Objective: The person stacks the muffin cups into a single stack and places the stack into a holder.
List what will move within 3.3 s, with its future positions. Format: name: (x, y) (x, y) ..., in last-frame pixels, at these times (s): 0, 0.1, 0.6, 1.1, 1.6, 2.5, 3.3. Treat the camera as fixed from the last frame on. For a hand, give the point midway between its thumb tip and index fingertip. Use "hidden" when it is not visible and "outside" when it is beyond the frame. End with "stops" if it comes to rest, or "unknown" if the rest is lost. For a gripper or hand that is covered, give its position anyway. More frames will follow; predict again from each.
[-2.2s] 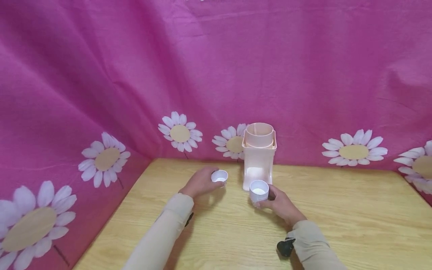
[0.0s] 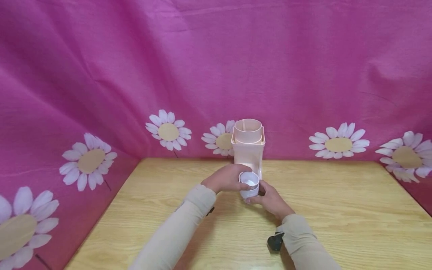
left hand: (252, 180) (252, 180) (245, 176) (234, 174) (234, 178) (235, 176) (228, 181)

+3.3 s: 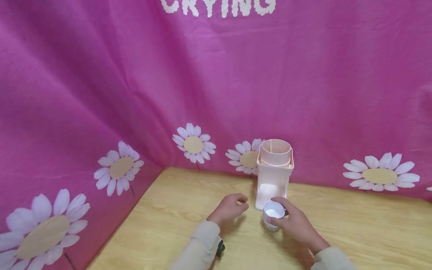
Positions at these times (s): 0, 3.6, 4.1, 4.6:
stack of white muffin cups: (273, 215) (321, 142) (297, 131) (279, 135)
right hand: (270, 206) (312, 138) (293, 128) (277, 132)

